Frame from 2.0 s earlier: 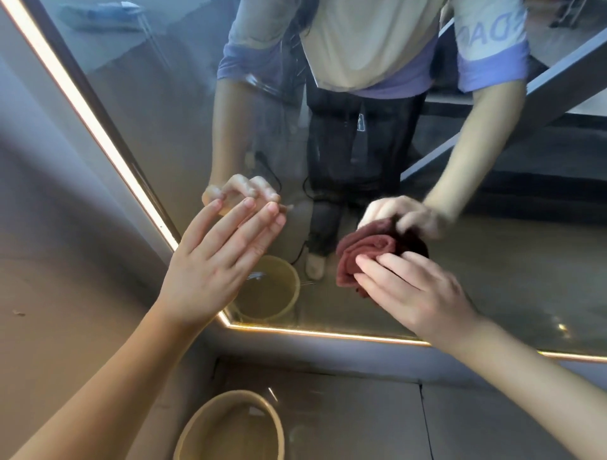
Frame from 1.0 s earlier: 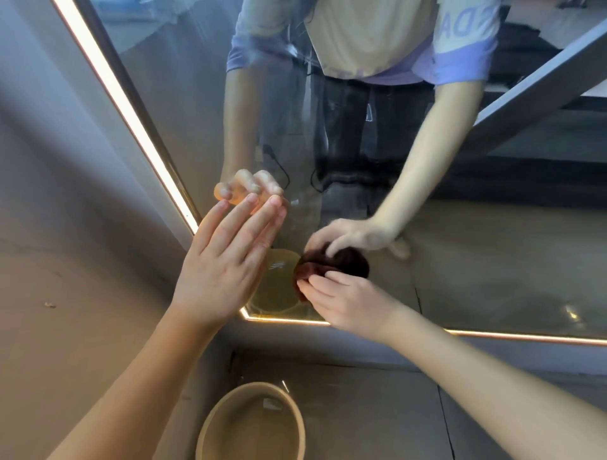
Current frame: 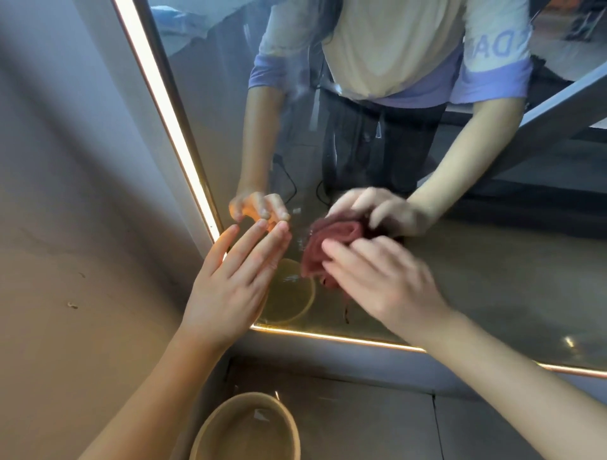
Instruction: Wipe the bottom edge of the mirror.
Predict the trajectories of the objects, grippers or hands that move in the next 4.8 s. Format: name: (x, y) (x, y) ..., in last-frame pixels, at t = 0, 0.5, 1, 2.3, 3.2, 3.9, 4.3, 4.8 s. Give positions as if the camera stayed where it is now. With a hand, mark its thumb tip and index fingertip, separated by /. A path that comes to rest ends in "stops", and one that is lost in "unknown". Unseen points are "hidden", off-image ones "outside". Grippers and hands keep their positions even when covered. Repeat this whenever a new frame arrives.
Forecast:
dark red cleaning cloth: (332, 249) (315, 255) (329, 261) (297, 267) (296, 267) (283, 258) (286, 271) (328, 269)
left hand: (262, 258)/(278, 231) (273, 267)/(275, 235) (317, 279)/(309, 255) (283, 269)/(255, 270) (277, 265)/(250, 269) (265, 258)/(235, 260) (265, 271)/(243, 275) (311, 264)/(278, 263)
right hand: (341, 256)/(329, 245) (321, 264)/(311, 255) (354, 279)/(343, 247) (367, 216)/(335, 191) (366, 215)/(332, 190) stops

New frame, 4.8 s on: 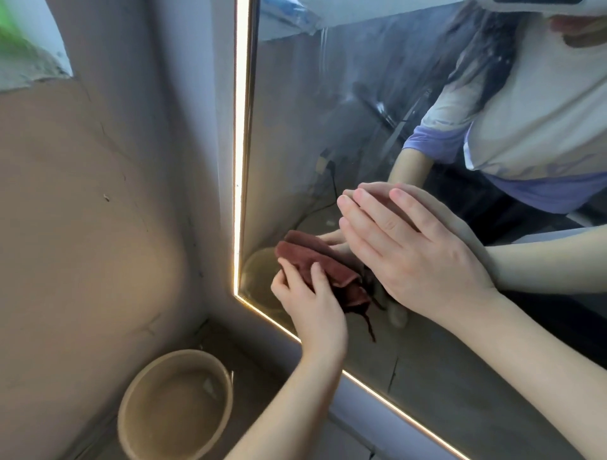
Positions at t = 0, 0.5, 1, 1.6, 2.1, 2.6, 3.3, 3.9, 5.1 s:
dark red cleaning cloth: (320, 270) (302, 239) (303, 230) (263, 224) (267, 252) (255, 279) (252, 303) (277, 297) (309, 340)
left hand: (306, 258)/(280, 246) (298, 236)/(266, 218) (296, 225)/(266, 209) (243, 216)/(221, 209) (252, 249)/(236, 241) (240, 276)/(235, 274) (238, 300)/(236, 299) (266, 297)/(253, 287) (298, 343)/(287, 334)
right hand: (369, 231)/(350, 193) (366, 234)/(347, 196) (368, 233)/(349, 192) (364, 231)/(351, 209) (344, 241)/(333, 221) (332, 276)/(320, 257) (330, 296)/(322, 282) (347, 310)/(338, 298) (372, 325)/(362, 310)

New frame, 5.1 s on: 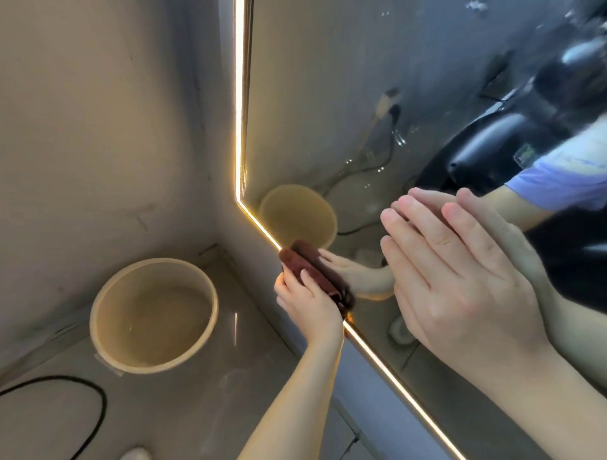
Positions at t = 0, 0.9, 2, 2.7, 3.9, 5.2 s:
dark red cleaning cloth: (311, 275) (383, 154) (322, 287) (350, 323) (408, 366) (428, 399)
left hand: (297, 272)/(287, 262) (380, 143)/(340, 123) (310, 283)/(302, 277) (336, 320)/(323, 308) (393, 359)/(379, 337) (412, 392)/(400, 378)
right hand: (407, 242)/(397, 215) (472, 243)/(436, 214) (450, 255)/(443, 196) (499, 332)/(476, 288) (532, 385)/(519, 333) outside

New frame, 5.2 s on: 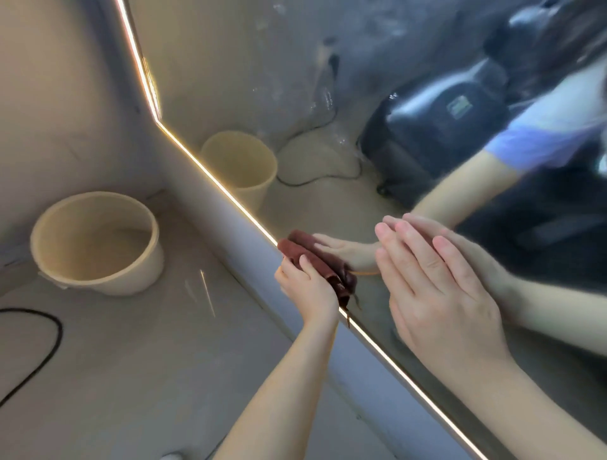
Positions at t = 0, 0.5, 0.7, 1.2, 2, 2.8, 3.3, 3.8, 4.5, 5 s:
dark red cleaning cloth: (312, 266) (368, 289) (337, 291) (373, 312) (368, 328) (398, 356) (418, 371) (431, 389) (450, 405) (482, 420)
left hand: (295, 258)/(294, 256) (356, 283)/(347, 267) (322, 284)/(318, 276) (362, 304)/(355, 293) (358, 319)/(348, 312) (389, 343)/(381, 339) (409, 358)/(401, 354) (415, 367)/(413, 380) (498, 414)/(520, 412) (529, 377)/(570, 396)
right hand: (402, 265)/(388, 218) (441, 300)/(423, 254) (454, 316)/(433, 267) (507, 337)/(486, 292) (584, 418)/(559, 368) outside/(592, 404) outside/(589, 420) (468, 456)/(449, 450) (464, 398)/(448, 375) (501, 428)/(502, 415)

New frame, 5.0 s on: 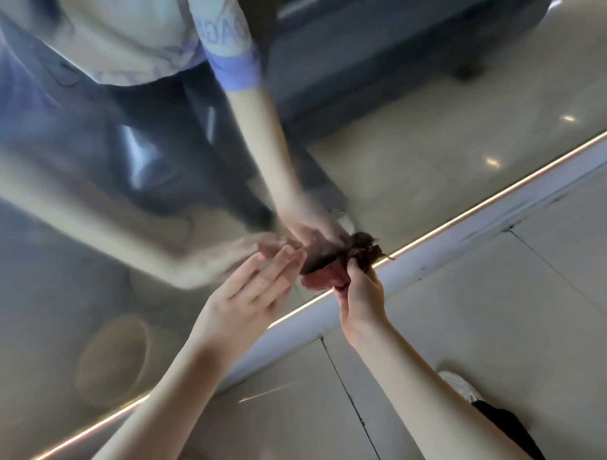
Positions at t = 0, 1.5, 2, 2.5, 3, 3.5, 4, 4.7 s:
dark red cleaning cloth: (341, 270) (412, 238) (444, 207) (450, 215) (460, 219) (497, 193) (522, 175) (514, 188)
left hand: (266, 282)/(294, 250) (371, 238)/(378, 224) (382, 232)/(384, 223) (387, 233)/(387, 227) (437, 203)/(438, 189) (437, 201)/(430, 193) (530, 162)/(530, 144) (565, 130)/(538, 127)
right hand: (346, 262)/(345, 251) (418, 233)/(419, 222) (447, 206)/(446, 191) (454, 214)/(454, 201) (464, 215)/(465, 212) (505, 187)/(504, 187) (508, 181)/(502, 178) (504, 191)/(500, 181)

